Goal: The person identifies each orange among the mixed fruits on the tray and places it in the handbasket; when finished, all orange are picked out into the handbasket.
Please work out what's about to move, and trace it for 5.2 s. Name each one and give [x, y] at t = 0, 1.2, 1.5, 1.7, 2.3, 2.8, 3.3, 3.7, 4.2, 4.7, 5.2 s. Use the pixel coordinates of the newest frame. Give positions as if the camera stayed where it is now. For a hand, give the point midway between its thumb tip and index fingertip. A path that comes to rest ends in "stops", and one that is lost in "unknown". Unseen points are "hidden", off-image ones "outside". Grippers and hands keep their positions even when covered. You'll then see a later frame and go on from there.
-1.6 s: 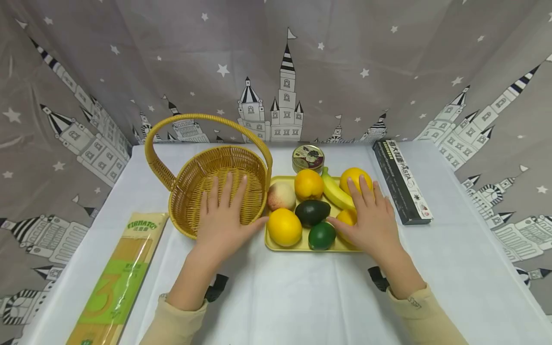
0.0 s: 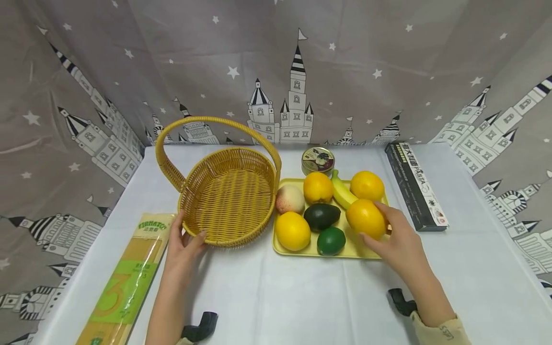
orange: [366, 218] [238, 204] [233, 216] [233, 220] [234, 221] [236, 215] stops
orange: [292, 231] [292, 231] [292, 231] [292, 231] [292, 231] [292, 231] [292, 231] [291, 228] [288, 228] [289, 229] [281, 207]
right hand: [356, 219] [227, 203] [222, 215] [222, 218] [222, 217] [270, 198] [288, 217] [279, 229] [272, 232] [275, 232] [268, 210]

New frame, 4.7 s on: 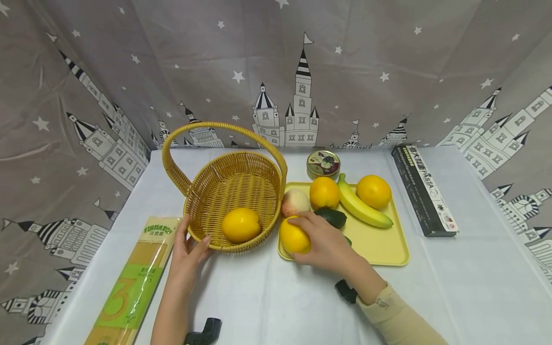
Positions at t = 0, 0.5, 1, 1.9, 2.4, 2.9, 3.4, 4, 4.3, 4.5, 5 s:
orange: [295, 235] [288, 213] [246, 196] [202, 216] [206, 219] [214, 223] stops
right hand: [280, 236] [273, 215] [232, 197] [188, 215] [195, 216] [230, 200] [317, 157] [358, 158] [366, 170] [363, 177] [359, 184]

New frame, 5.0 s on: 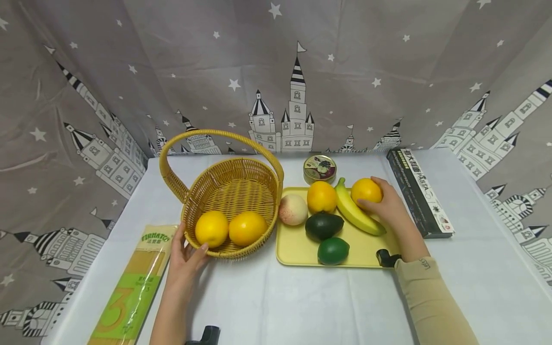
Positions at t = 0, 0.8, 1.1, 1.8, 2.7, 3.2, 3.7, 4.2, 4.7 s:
orange: [367, 194] [368, 187] [362, 182] [290, 202] [237, 193] [236, 197] [234, 202] stops
right hand: [355, 188] [357, 181] [350, 176] [277, 201] [223, 191] [223, 194] [221, 197] [214, 196] [233, 200]

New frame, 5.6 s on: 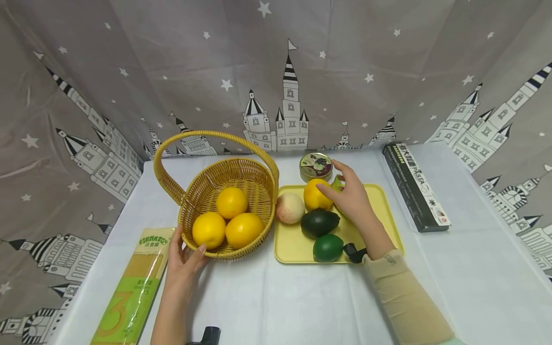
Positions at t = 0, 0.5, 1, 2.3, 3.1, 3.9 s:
orange: [317, 195] [317, 193] [316, 192] [254, 206] [251, 199] [253, 186]
right hand: [315, 172] [303, 188] [302, 189] [238, 205] [231, 202] [241, 208]

